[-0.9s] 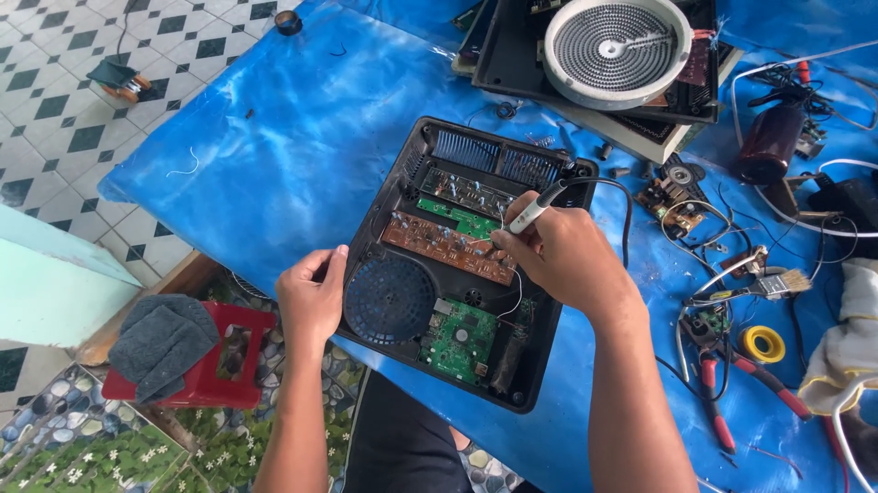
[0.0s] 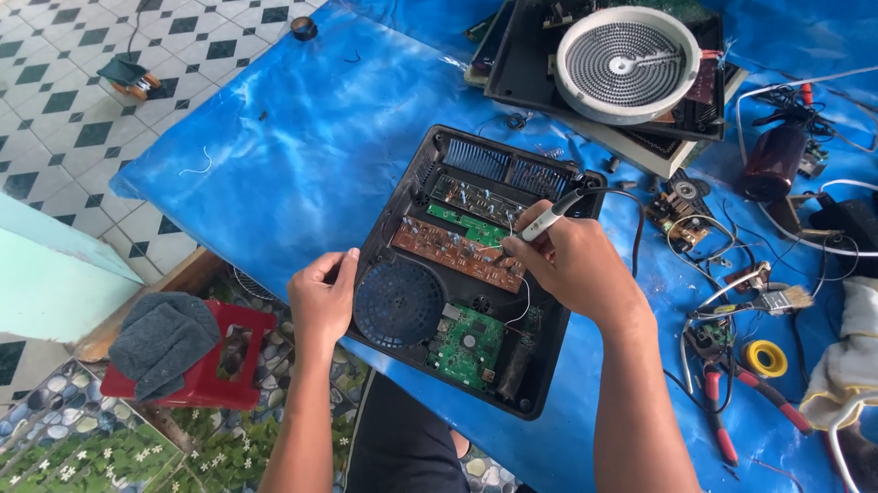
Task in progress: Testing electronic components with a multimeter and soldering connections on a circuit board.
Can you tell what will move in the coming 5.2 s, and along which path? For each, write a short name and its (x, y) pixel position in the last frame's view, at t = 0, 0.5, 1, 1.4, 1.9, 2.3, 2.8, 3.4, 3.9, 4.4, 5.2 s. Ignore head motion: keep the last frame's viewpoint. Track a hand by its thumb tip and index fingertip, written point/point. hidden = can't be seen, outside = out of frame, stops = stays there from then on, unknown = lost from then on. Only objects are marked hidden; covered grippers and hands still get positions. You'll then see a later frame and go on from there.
white-handled soldering iron: (539, 226) (540, 219) (538, 227) (538, 224) (539, 228) (536, 227) (538, 232) (543, 235) (548, 233) (560, 220) (557, 223)
left hand: (349, 256)/(360, 263) (349, 256)/(359, 263) (351, 255)/(360, 262) (353, 254)/(360, 261) (353, 253)/(359, 259) (354, 253)/(355, 281) (359, 251)/(355, 290) (353, 248)/(363, 276) (356, 248)/(360, 288) (356, 250)/(365, 279) (355, 250)/(366, 275)
right hand: (509, 246)/(516, 235) (506, 245)/(512, 234) (508, 247)/(513, 234) (510, 247)/(515, 235) (509, 246)/(516, 233) (507, 245)/(519, 246) (507, 247)/(520, 258) (513, 254)/(516, 240) (518, 242)/(520, 236) (529, 227)/(539, 224) (526, 225)/(540, 227)

